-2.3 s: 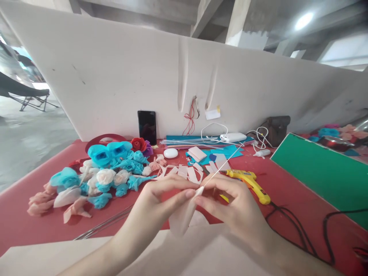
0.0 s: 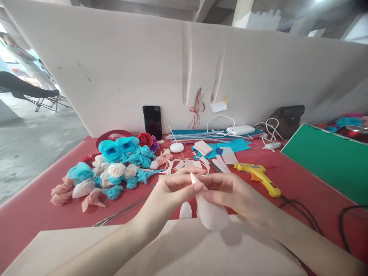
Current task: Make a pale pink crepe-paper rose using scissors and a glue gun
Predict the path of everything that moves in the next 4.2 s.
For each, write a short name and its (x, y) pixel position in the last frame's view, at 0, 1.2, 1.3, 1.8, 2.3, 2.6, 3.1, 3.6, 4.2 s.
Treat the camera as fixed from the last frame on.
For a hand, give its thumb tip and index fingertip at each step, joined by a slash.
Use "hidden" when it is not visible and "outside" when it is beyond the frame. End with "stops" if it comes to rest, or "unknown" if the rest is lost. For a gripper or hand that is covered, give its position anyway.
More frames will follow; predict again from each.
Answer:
pale pink crepe-paper petal: (210, 209) (221, 227) stops
thin white stick: (179, 150) (191, 194) (191, 194) (191, 194) (191, 194) (191, 194) (191, 194) (191, 194) hidden
yellow hot glue gun: (258, 174) (254, 172) (258, 172) (267, 160) (260, 158) (227, 146) (230, 152) (228, 158) (210, 156)
scissors with yellow and red handles: (219, 172) (219, 172) (219, 172) (219, 172) (219, 172) (219, 172) (238, 193) (276, 176) (284, 170)
left hand: (202, 181)/(210, 188) (186, 238)/(179, 263) (186, 237)/(179, 260) (202, 239)/(199, 260) (285, 194)/(278, 182) (238, 159)/(244, 171) (241, 186)/(234, 199) (247, 193)/(233, 208) (227, 174)/(234, 183)
right hand: (199, 194)/(188, 186) (234, 175)/(243, 181) (249, 172)/(255, 174) (264, 170)/(263, 167) (260, 194)/(260, 174) (260, 191)/(245, 176) (232, 186)/(230, 179) (270, 169)/(262, 170) (274, 170)/(272, 169)

